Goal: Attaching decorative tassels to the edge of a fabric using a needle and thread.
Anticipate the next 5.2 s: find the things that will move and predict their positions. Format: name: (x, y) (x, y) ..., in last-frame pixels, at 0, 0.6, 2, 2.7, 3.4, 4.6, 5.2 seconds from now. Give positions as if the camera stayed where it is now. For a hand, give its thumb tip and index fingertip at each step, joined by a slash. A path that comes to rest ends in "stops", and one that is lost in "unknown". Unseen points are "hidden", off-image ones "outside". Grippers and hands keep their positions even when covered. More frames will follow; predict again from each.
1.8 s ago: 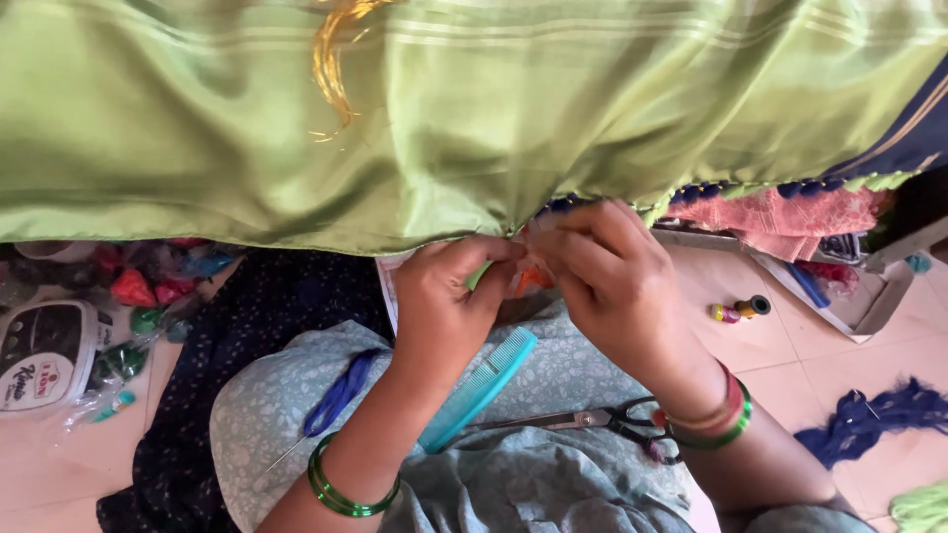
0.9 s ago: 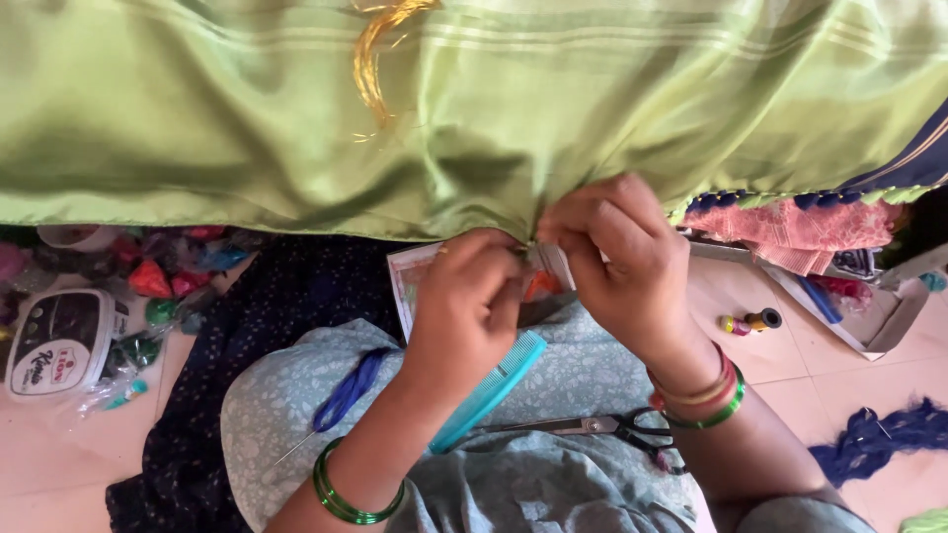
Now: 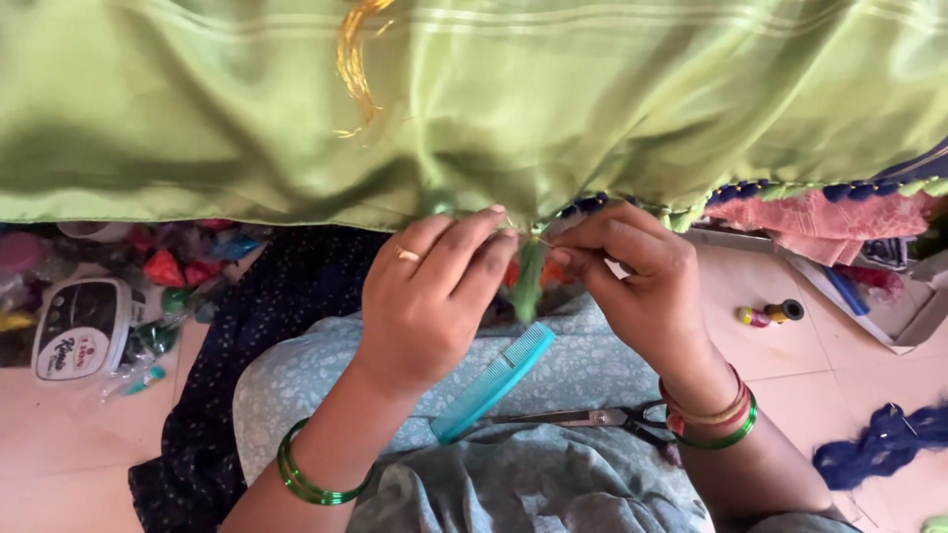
black-handled scissors: (610, 417) (610, 417) (610, 417) (610, 417) (610, 417) (666, 354) (697, 338)
light green thread bundle: (527, 281) (527, 281) (527, 281) (475, 274) (528, 245) (518, 298) (521, 267)
gold thread strand: (533, 234) (534, 238) (514, 233) (545, 256) (531, 246) (517, 219) hidden
left hand: (498, 257)/(507, 228) (504, 256)/(511, 239) (513, 249)/(506, 246) (536, 266)/(530, 256) (526, 277)/(525, 269) (502, 232)/(494, 240) (534, 200)/(529, 168)
right hand: (563, 252)/(563, 241) (565, 255)/(566, 241) (539, 245)/(531, 216) (553, 268)/(553, 245) (537, 299)/(533, 294) (712, 441)/(706, 427) (715, 405)/(723, 378)

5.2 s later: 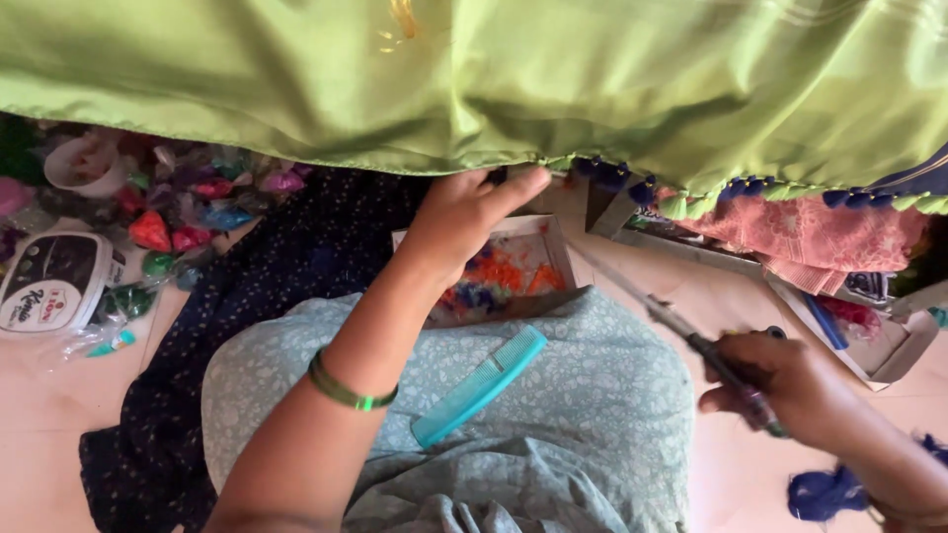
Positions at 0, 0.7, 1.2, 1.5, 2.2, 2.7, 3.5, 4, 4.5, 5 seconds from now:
black-handled scissors: (689, 335) (653, 228) (640, 235) (651, 340) (557, 411) stops
light green thread bundle: (528, 240) (534, 217) (520, 249) (473, 255) (489, 264) (596, 242) (513, 264) (519, 261) (510, 294) (508, 280)
green satin fabric: (474, 84) (474, 84) (474, 84) (474, 84) (474, 84) (515, 77) (492, 79) (484, 82) (476, 73) (474, 78)
left hand: (546, 179)/(543, 151) (540, 208)/(554, 213) (532, 203)/(546, 208) (484, 224)/(497, 231) (474, 203)/(498, 208) (551, 178)/(567, 178) (522, 216)/(520, 190) (530, 219)/(530, 188) (523, 200)/(551, 222) (517, 200)/(537, 229)
right hand: (700, 405)/(710, 380) (696, 316)/(724, 259) (687, 305)/(725, 281) (691, 398)/(696, 365) (512, 331)/(499, 330) (594, 268)/(596, 264) (554, 235)/(543, 238) (554, 236)/(546, 227) (551, 251)/(550, 236) (544, 250)/(540, 242)

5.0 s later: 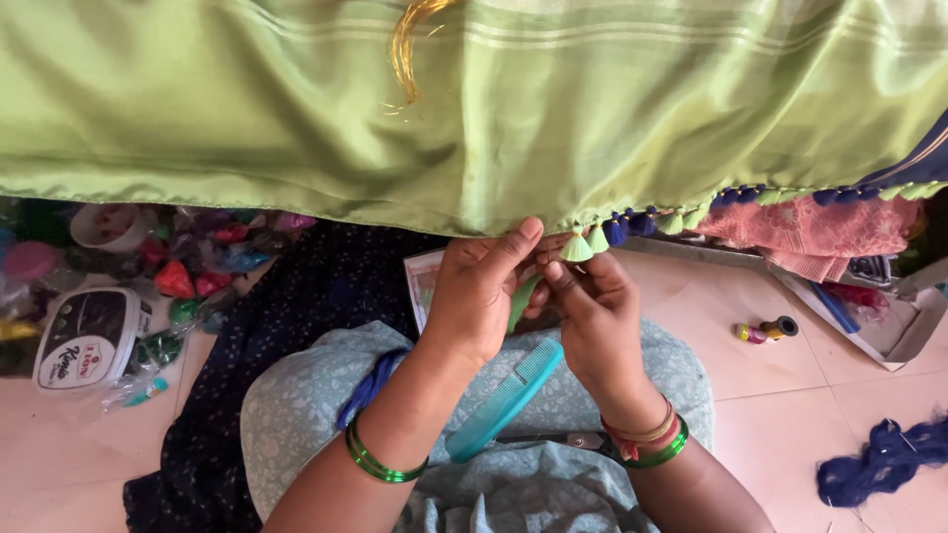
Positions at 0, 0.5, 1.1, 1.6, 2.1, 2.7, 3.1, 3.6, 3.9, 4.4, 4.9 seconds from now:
turquoise comb: (507, 400) (507, 400) (507, 400) (507, 400) (507, 400) (507, 400) (507, 400) (507, 400) (501, 403) (616, 310) (637, 274)
light green thread bundle: (521, 301) (524, 299) (537, 286) (530, 284) (649, 186) (541, 304) (519, 256) (541, 266) (507, 284) (521, 275) (533, 266)
long sewing needle: hidden (559, 233) (602, 208) (597, 205) (825, 106) hidden hidden hidden hidden hidden hidden
green satin fabric: (474, 114) (473, 116) (482, 114) (482, 116) (487, 123) (458, 125) (458, 125) (453, 166) (465, 161) (457, 132) (463, 125)
left hand: (525, 225)/(547, 251) (541, 243)/(548, 231) (534, 230)/(550, 221) (535, 220)/(555, 215) (554, 246)/(561, 247) (534, 258)/(548, 257) (510, 254)/(517, 244) (538, 238)/(531, 218) (534, 229)/(533, 206) (537, 222)/(537, 216) (537, 228)/(527, 247)
right hand: (554, 268)/(549, 261) (637, 243)/(648, 239) (605, 206)/(616, 208) (611, 186)/(626, 186) (811, 91)/(828, 103) (585, 370)/(568, 362) (550, 218)/(516, 230) (564, 265)/(558, 258) (523, 415)/(491, 398) (613, 302)/(588, 287) (636, 251)/(613, 230)

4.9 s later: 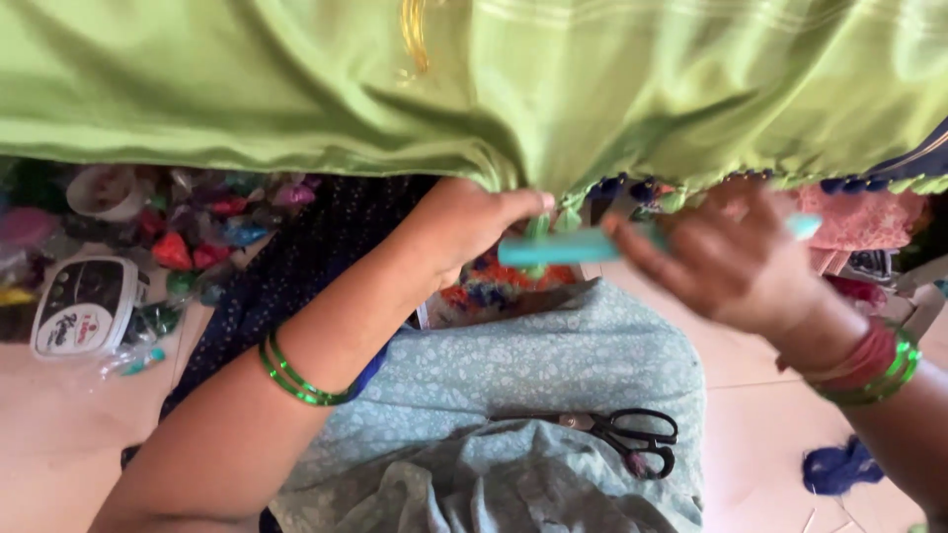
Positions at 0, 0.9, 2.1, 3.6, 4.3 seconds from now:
turquoise comb: (644, 241) (642, 300) (636, 260) (625, 302) (491, 374)
light green thread bundle: (536, 241) (533, 269) (534, 271) (532, 257) (535, 275)
green satin fabric: (474, 89) (472, 95) (470, 100) (466, 109) (448, 97)
left hand: (543, 202)/(531, 222) (556, 203)/(559, 208) (554, 212)/(537, 229) (545, 205)/(553, 205) (536, 263)/(550, 262)
right hand: (642, 228)/(621, 203) (629, 285)/(595, 294) (646, 259)/(609, 238) (623, 301)/(604, 300) (559, 218)/(543, 238)

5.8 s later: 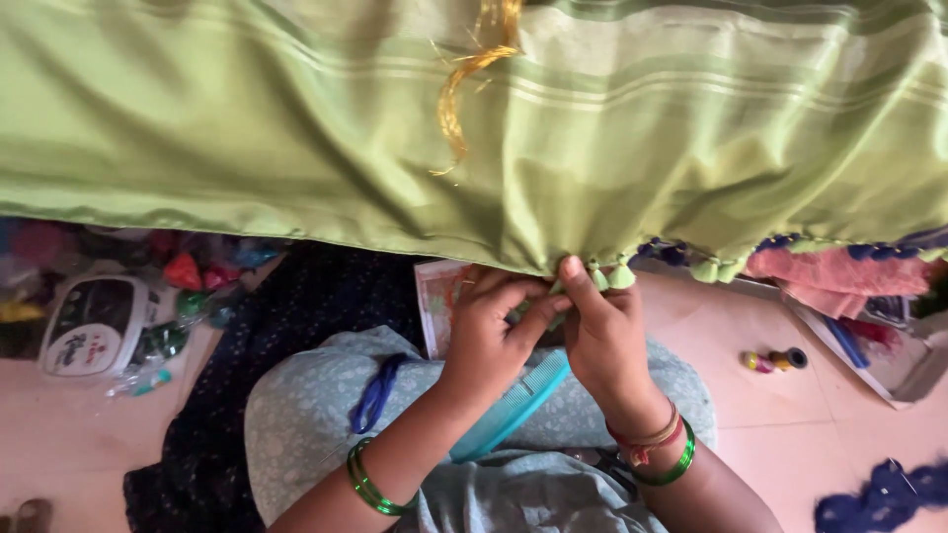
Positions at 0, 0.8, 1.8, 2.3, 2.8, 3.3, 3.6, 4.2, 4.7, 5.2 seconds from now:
light green thread bundle: (554, 289) (556, 307) (553, 313) (527, 298) (543, 290) (553, 302) (558, 302) (532, 296) (510, 315) (536, 261)
green satin fabric: (474, 130) (450, 130) (461, 132) (463, 143) (453, 145) (446, 148) (441, 152) (435, 149) (428, 133) (391, 141)
gold thread strand: hidden hidden (550, 333) (821, 324) (754, 295) (554, 324) (550, 322) (523, 313) (530, 251) (530, 239)
left hand: (560, 300)/(550, 289) (571, 280)/(578, 272) (555, 271)/(560, 283) (526, 257)/(526, 255) (542, 262)/(544, 265) (557, 272)/(558, 281) (557, 272)/(567, 278) (549, 262)/(546, 257) (548, 273)/(546, 227) (516, 265)/(525, 243)
right hand: (571, 265)/(563, 252) (672, 228)/(672, 235) (564, 368)/(560, 364) (945, 322)/(937, 325) (915, 289)/(909, 294) (556, 341)/(569, 297) (550, 341)/(588, 309) (548, 349)/(546, 329) (549, 240)/(540, 231) (537, 224)/(533, 212)

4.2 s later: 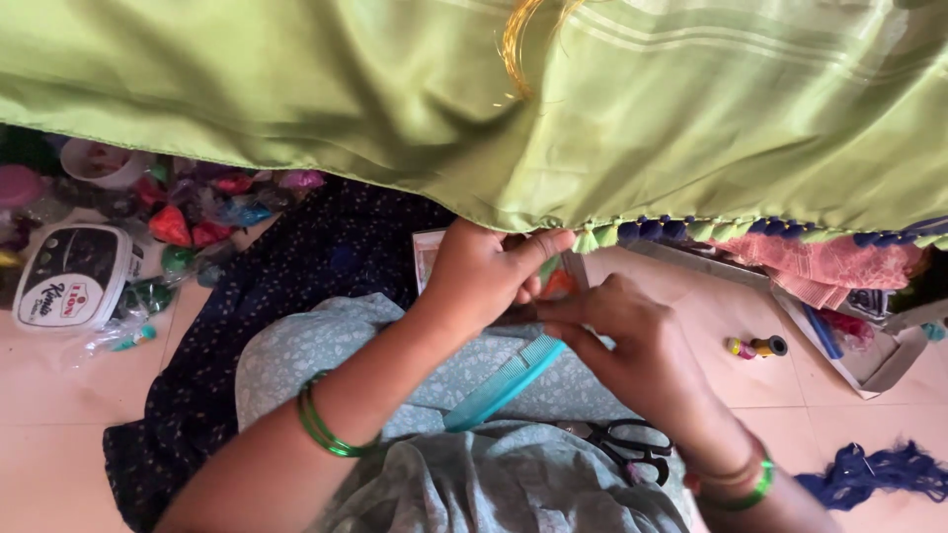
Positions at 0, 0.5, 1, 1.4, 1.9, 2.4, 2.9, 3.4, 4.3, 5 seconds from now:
light green thread bundle: (548, 271) (525, 291) (557, 237) (544, 290) (502, 258) (520, 250) (503, 260) (551, 239) (549, 257) (549, 257)
green satin fabric: (474, 107) (470, 88) (443, 86) stops
gold thread strand: (536, 289) (554, 224) (554, 211) (570, 242) (571, 243) (568, 233) (566, 242) (569, 231) (551, 224) (569, 243)
left hand: (568, 237)/(562, 233) (567, 248)/(566, 202) (539, 237)/(551, 214) (560, 247)/(566, 245) (551, 248)/(548, 238) (554, 247)/(547, 235) (553, 250)/(552, 240) (561, 239)/(556, 230) (532, 236)/(522, 224) (565, 251)/(565, 242)
right hand: (559, 326)/(558, 306) (579, 211)/(573, 200) (561, 197)/(558, 185) (581, 262)/(579, 223) (604, 272)/(587, 260) (579, 212)/(573, 186) (597, 261)/(574, 257) (588, 215)/(585, 206) (574, 232)/(575, 236) (581, 240)/(585, 233)

